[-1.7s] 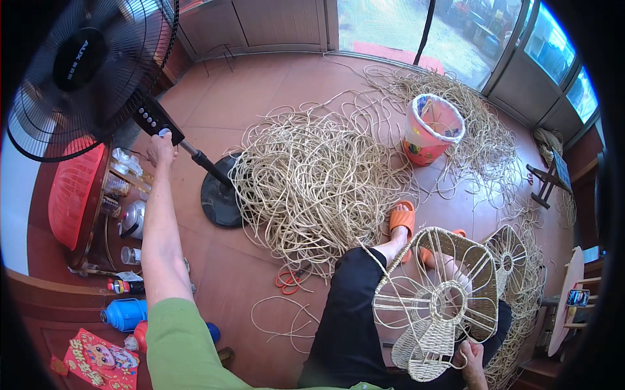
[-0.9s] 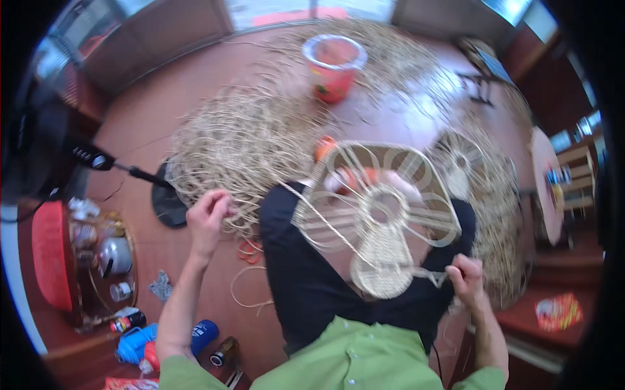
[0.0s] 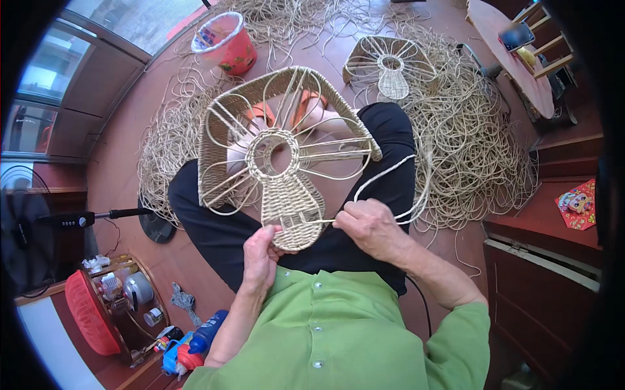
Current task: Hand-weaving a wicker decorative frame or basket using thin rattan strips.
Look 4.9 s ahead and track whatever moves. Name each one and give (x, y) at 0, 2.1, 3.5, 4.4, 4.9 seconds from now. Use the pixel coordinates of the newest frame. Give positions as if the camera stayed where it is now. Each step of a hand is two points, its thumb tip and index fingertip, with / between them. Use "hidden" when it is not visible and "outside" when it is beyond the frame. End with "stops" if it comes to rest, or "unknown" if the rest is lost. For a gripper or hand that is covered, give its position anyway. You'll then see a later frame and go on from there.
woven wicker basket frame with petal pattern: (274, 158) (273, 150) (284, 147) stops
thin rattan weaving strand: (376, 178) (441, 205) (471, 165) (368, 178) (356, 170)
left hand: (268, 226)/(283, 226) (323, 202)/(335, 201) (287, 210)/(303, 203) (301, 209)/(307, 195) (296, 210)/(302, 200)
right hand: (339, 226)/(344, 214) (533, 149)/(539, 153) (584, 108)/(580, 104) (312, 215)/(305, 207) (291, 204)/(292, 199)

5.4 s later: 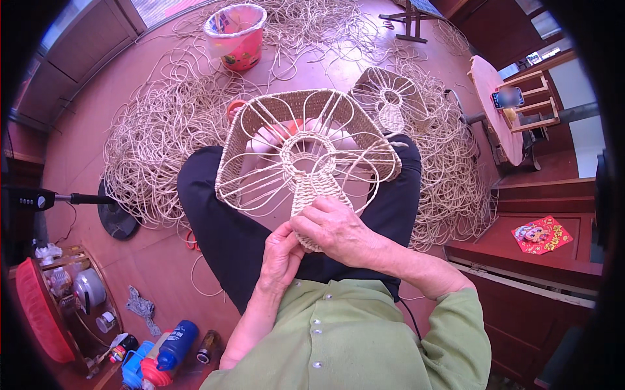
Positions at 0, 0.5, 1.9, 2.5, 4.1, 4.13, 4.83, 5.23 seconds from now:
woven wicker basket frame with petal pattern: (308, 160) (292, 162) (309, 160) (308, 166) (306, 160) stops
thin rattan weaving strand: (375, 185) (195, 266) (416, 196) (366, 208) (252, 198) (252, 198) (257, 194) (260, 186)
left hand: (295, 227)/(301, 221) (87, 308)/(86, 307) (303, 233)/(310, 237) (292, 236)/(299, 226) (299, 233)/(303, 220) (299, 233)/(303, 220) (298, 231)/(302, 218) (289, 226)/(298, 214)
right hand: (307, 237)/(303, 225) (357, 225)/(363, 207) (489, 140)/(487, 145) (308, 247)/(304, 234) (315, 236)/(307, 222) (315, 233)/(308, 219) (312, 229)/(302, 221) (316, 228)/(308, 217)

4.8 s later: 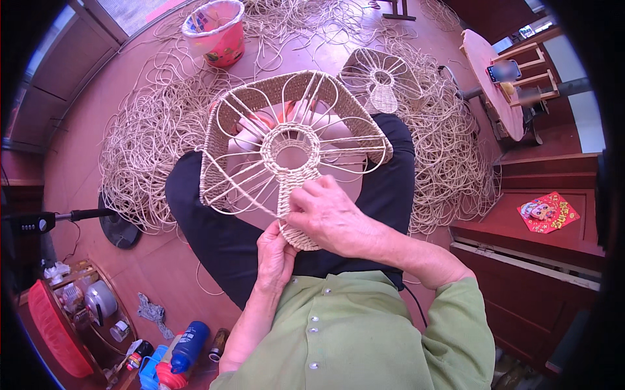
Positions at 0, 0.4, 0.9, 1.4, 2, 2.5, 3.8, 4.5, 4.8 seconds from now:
thin rattan weaving strand: (244, 193) (246, 185) (391, 202) (265, 228) (271, 240) (266, 231) (373, 185) (386, 175) (345, 269)
left hand: (292, 225)/(296, 211) (282, 222)/(291, 208) (280, 221)/(290, 217) (289, 223)/(300, 214) (291, 219)/(297, 203) (291, 212)/(302, 200) (273, 221)/(282, 222) (275, 220)/(296, 212) (294, 217)/(306, 206)
right hand: (304, 223)/(292, 216) (308, 222)/(298, 212) (428, 159)/(425, 152) (304, 225)/(298, 216) (315, 204)/(311, 193) (313, 218)/(305, 208) (359, 203)/(363, 193) (429, 152)/(426, 146) (332, 224)/(324, 211)

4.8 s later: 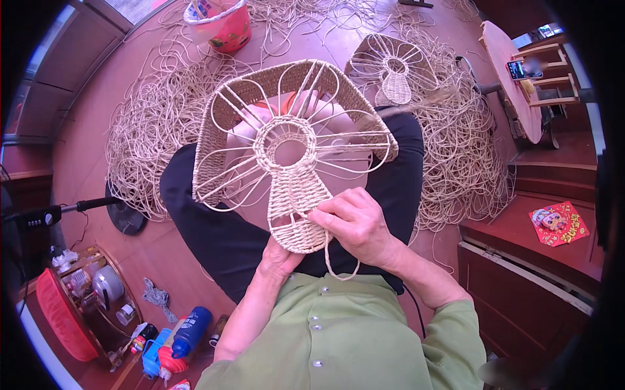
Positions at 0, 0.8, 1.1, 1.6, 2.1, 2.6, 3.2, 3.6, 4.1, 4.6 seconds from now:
thin rattan weaving strand: (337, 276) (321, 264) (318, 268) (405, 184) (402, 210) (406, 206) (408, 209) (371, 193) (409, 169) (326, 184)
left hand: (290, 215)/(304, 202) (335, 216)/(336, 206) (327, 217)/(331, 206) (304, 204)/(331, 199) (315, 218)/(322, 208) (284, 207)/(301, 195) (301, 200)/(316, 191) (277, 214)/(294, 199) (280, 214)/(298, 196) (286, 213)/(301, 198)
right hand: (327, 227)/(317, 214) (337, 213)/(323, 204) (336, 215)/(321, 208) (468, 173)/(464, 169) (456, 177)/(449, 165) (334, 220)/(333, 212) (327, 214)/(335, 203) (441, 148)/(429, 161) (487, 112)/(481, 127) (328, 203)/(324, 198)

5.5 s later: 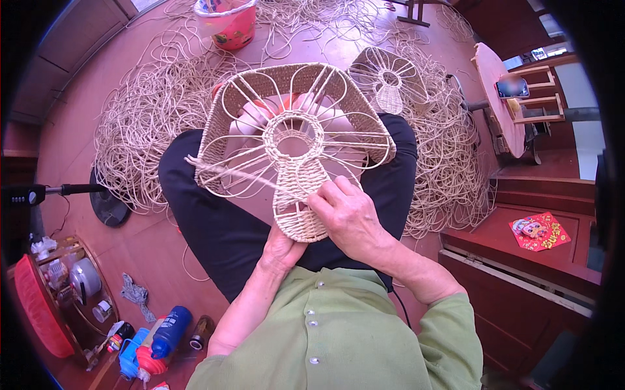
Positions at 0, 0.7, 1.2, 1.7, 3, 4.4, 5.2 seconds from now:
thin rattan weaving strand: (259, 180) (338, 149) (320, 163) (287, 176) (263, 219) (180, 238) (189, 200)
left hand: (291, 205)/(304, 193) (285, 202)/(302, 193) (280, 208)/(284, 198) (250, 222)/(252, 216) (256, 225)/(253, 219) (145, 235)/(145, 220) (284, 228)/(283, 213)
right hand: (324, 214)/(315, 200) (315, 212)/(309, 202) (305, 205)/(304, 197) (316, 199)/(308, 183) (277, 220)/(265, 202) (226, 208)/(232, 208) (274, 198)/(294, 219)

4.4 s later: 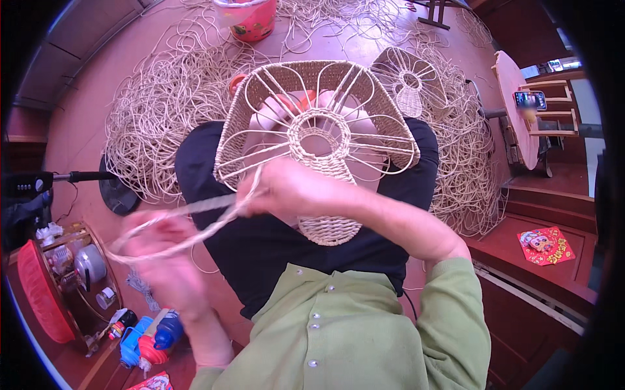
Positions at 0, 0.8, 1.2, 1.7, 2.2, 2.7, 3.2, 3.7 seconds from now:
thin rattan weaving strand: (195, 237) (207, 198) (408, 185) (267, 196) (272, 182) (269, 190) (366, 205) (374, 222)
left hand: (158, 233)/(158, 217) (302, 228)/(300, 213) (308, 227)/(307, 214) (302, 218)/(307, 206) (305, 211)/(311, 200) (309, 199)/(320, 189) (282, 210)/(302, 206) (288, 209)/(304, 204)
right hand: (245, 206)/(250, 206) (299, 201)/(317, 223) (353, 178)/(331, 184) (324, 221)/(316, 209) (325, 213)/(321, 204) (335, 213)/(336, 202) (393, 193)/(390, 198) (397, 224)/(389, 218)

